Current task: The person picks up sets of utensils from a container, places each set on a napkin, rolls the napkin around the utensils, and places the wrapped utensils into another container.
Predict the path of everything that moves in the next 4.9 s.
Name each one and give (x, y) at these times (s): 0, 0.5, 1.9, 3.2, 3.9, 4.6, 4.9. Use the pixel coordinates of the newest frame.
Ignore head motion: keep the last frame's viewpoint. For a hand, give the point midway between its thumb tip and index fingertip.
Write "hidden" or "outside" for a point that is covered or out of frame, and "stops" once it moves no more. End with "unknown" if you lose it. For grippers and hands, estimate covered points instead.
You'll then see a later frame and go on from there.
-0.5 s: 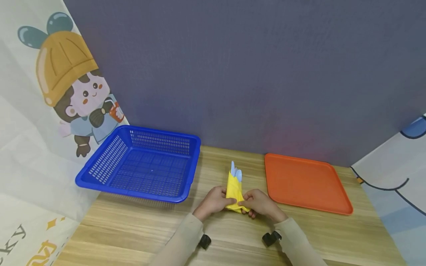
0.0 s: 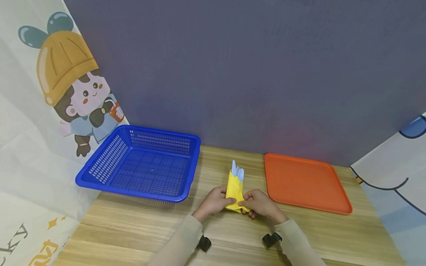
yellow napkin bundle with blue utensils: (235, 188) (236, 185) (236, 181) (237, 179) (232, 173) stops
left hand: (237, 200) (236, 198) (238, 195) (240, 194) (237, 185) (239, 185) (240, 188)
right hand: (242, 207) (244, 205) (247, 202) (252, 206) (246, 193) stops

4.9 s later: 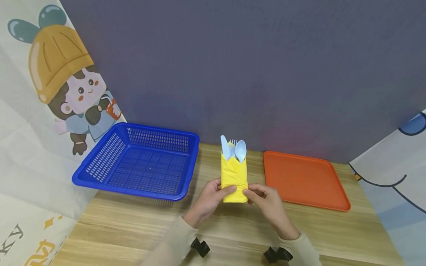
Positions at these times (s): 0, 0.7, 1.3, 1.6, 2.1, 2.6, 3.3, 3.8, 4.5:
yellow napkin bundle with blue utensils: (234, 171) (235, 173) (235, 170) (236, 171) (238, 171) (238, 170) (237, 171) (232, 167) (180, 152)
left hand: (239, 187) (239, 189) (238, 186) (238, 186) (235, 182) (237, 187) (236, 188) (229, 182) (178, 165)

